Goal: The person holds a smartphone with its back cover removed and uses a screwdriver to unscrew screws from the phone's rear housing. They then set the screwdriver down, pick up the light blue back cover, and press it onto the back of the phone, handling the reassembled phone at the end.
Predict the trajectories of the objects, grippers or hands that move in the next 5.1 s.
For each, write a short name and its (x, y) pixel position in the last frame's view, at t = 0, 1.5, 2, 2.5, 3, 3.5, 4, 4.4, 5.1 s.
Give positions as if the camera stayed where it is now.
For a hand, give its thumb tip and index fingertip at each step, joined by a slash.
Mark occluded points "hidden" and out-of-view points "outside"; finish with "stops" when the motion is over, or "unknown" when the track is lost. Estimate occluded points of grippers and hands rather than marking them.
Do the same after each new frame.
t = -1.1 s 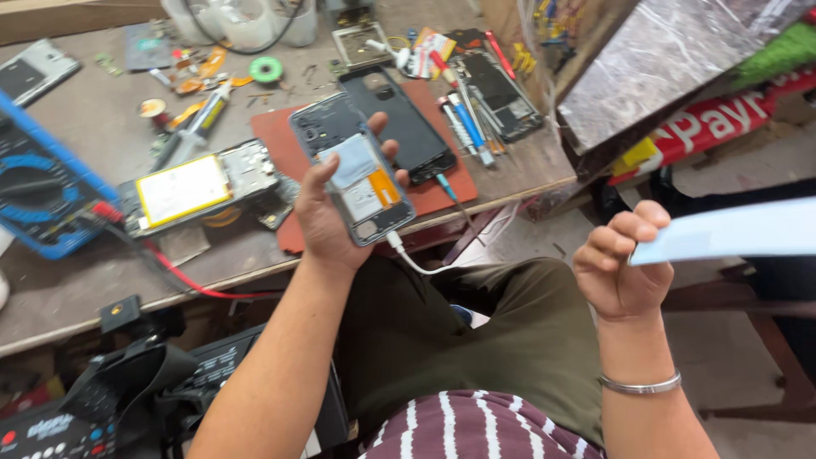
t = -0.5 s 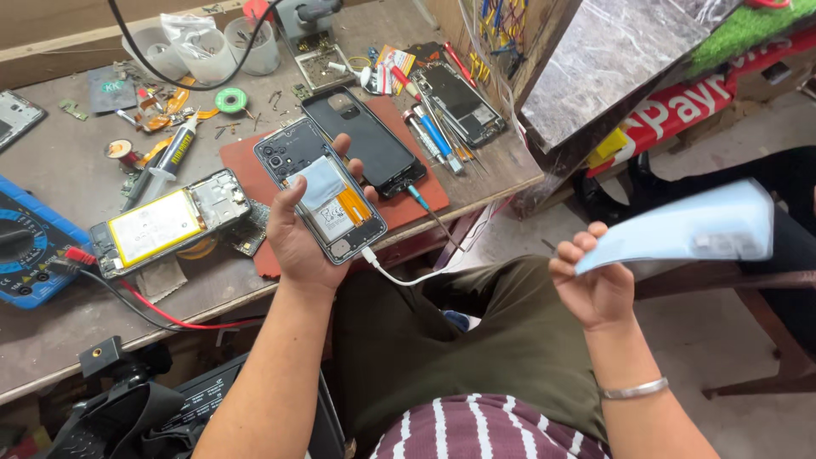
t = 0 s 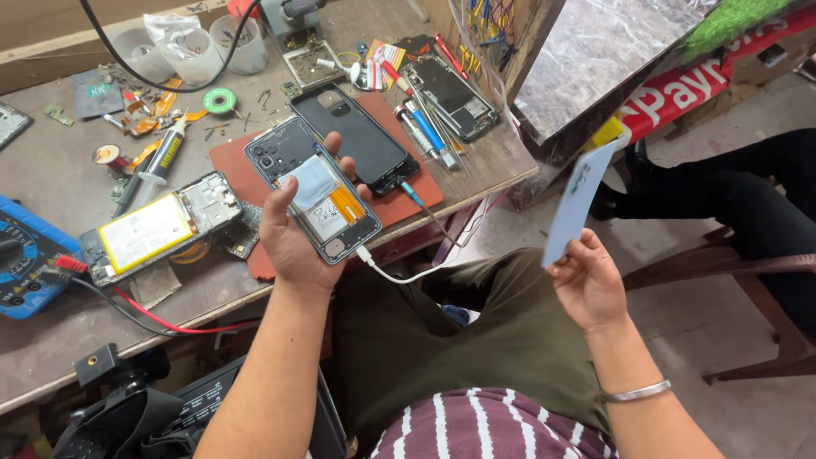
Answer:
smartphone body: (314, 189) (339, 186) (339, 183) (355, 188) (362, 183) (358, 184) (361, 186) (399, 204) (408, 212)
light blue back cover: (576, 204) (403, 240) (404, 227) (454, 155) (360, 177) (357, 182) (362, 184) (399, 204) (408, 212)
left hand: (288, 181)/(332, 138) (334, 197)/(370, 143) (353, 200)/(380, 146) (282, 175)/(357, 133) (295, 171)/(378, 137) (293, 174)/(373, 136) (343, 173)/(389, 143) (385, 195)/(401, 156) (391, 192)/(404, 156)
right hand: (578, 242)/(580, 235) (444, 280)/(434, 244) (412, 282)/(419, 220) (453, 205)/(462, 149) (364, 230)/(366, 169) (363, 234)/(364, 173) (370, 238)/(366, 181) (412, 173)/(420, 133) (388, 163)/(385, 153)

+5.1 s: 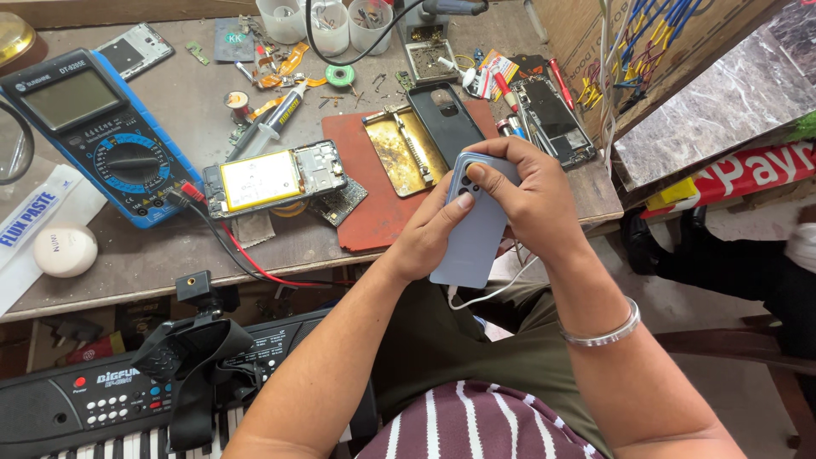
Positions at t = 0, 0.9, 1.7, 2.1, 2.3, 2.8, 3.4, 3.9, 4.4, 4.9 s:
smartphone body: (474, 219) (465, 210) (441, 200) (433, 209) (426, 205) (400, 197) stops
light blue back cover: (474, 219) (465, 210) (441, 200) (433, 209) (426, 205) (400, 197) stops
black phone case: (453, 126) (453, 126) (453, 126) (453, 126) (453, 126) (453, 126) (453, 126) (453, 126) (536, 110) (498, 165)
white charging cable: (472, 302) (472, 302) (472, 302) (472, 302) (472, 302) (462, 277) (484, 290) (501, 285) (513, 282) (513, 282)
left hand: (465, 196)/(483, 165) (445, 176)/(466, 163) (416, 168)/(475, 167) (416, 196)/(455, 154) (407, 194)/(448, 141) (377, 186)/(399, 130) (377, 184)/(400, 130) (375, 182)/(400, 128) (380, 183)/(402, 130) (371, 170)/(401, 129)
right hand: (472, 168)/(470, 159) (483, 201)/(495, 164) (462, 242)/(481, 209) (461, 243)/(472, 210) (458, 245)/(471, 212) (463, 286)/(456, 245) (472, 279)/(470, 256) (456, 190)/(474, 170) (576, 159)/(551, 150) (540, 205)/(529, 201)

